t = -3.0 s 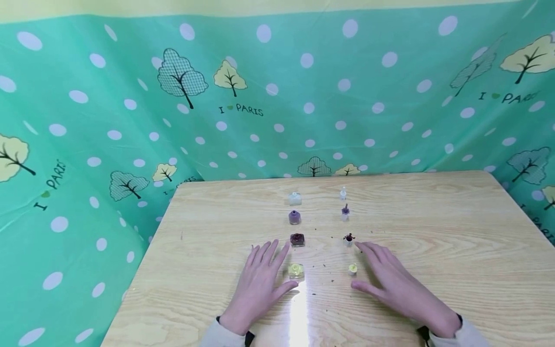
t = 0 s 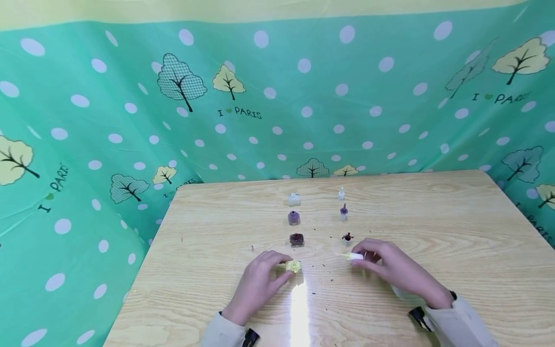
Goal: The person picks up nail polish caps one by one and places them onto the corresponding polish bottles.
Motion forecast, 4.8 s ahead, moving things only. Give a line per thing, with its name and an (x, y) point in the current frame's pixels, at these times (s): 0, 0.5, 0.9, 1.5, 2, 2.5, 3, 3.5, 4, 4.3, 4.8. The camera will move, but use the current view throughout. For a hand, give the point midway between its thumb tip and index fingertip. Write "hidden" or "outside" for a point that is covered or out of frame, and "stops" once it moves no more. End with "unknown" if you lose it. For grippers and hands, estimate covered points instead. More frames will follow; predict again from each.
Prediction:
yellow nail polish bottle: (293, 266) (294, 261) (298, 260) (302, 260) stops
white cap with yellow brush: (356, 256) (351, 248) (339, 250) (333, 252) (326, 255) (321, 257) stops
left hand: (289, 270) (294, 265) (298, 264) (302, 263) stops
right hand: (349, 265) (347, 253) (337, 255) (329, 259) (323, 260) (317, 262) (315, 262) (316, 261) (317, 260) stops

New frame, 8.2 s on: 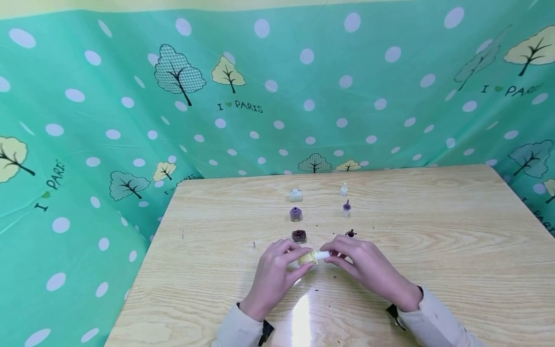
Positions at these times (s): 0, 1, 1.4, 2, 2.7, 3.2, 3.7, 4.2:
white cap with yellow brush: (322, 255) (322, 255) (321, 253) (320, 257) (320, 257) (321, 257) (318, 257) (311, 260)

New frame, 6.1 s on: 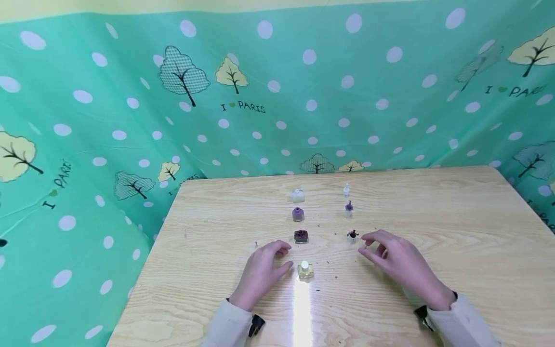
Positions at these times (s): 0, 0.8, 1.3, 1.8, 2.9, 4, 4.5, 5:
white cap with dark red brush: (352, 237) (352, 237) (352, 237) (353, 236) (355, 233) (352, 231) (345, 234) (338, 237)
left hand: (289, 259) (290, 243) (294, 240) (295, 240) (294, 241) (291, 242) (295, 242) (300, 244)
right hand: (360, 248) (356, 240) (352, 239) (350, 240) (351, 238) (345, 234) (339, 236) (333, 241)

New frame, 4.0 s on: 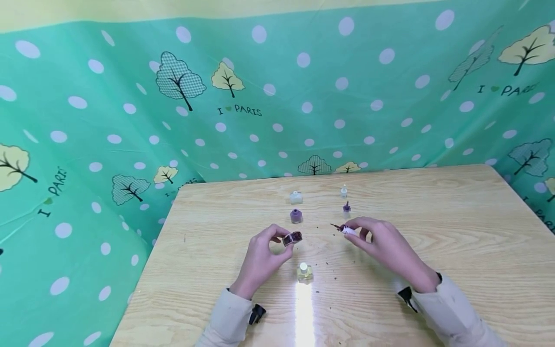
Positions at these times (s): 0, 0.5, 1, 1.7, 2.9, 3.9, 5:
dark red nail polish bottle: (292, 238) (295, 240) (299, 241) (306, 245) stops
white cap with dark red brush: (349, 231) (341, 234) (334, 237) (326, 243) stops
left hand: (288, 243) (292, 243) (297, 245) (306, 248) stops
right hand: (342, 235) (336, 237) (330, 241) (323, 246) stops

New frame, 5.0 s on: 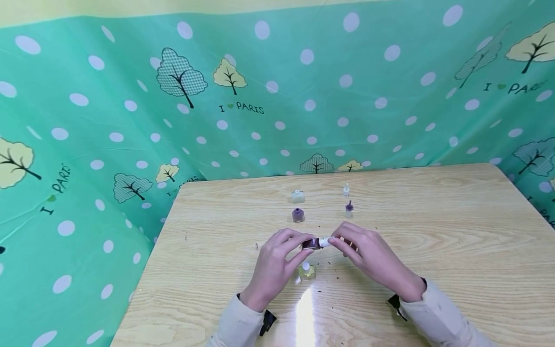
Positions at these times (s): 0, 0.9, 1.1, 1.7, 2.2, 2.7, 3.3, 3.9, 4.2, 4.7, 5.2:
white cap with dark red brush: (326, 242) (326, 242) (327, 242) (327, 242) (325, 242) (327, 241) (326, 242) (325, 239) (324, 240) (321, 238) (311, 234)
left hand: (311, 247) (310, 247) (311, 248) (310, 247) (309, 248) (310, 248) (310, 247) (310, 246) (310, 246) (307, 245) (300, 241)
right hand: (328, 246) (328, 246) (329, 246) (326, 246) (325, 245) (325, 247) (325, 246) (322, 242) (321, 243) (318, 241) (326, 237)

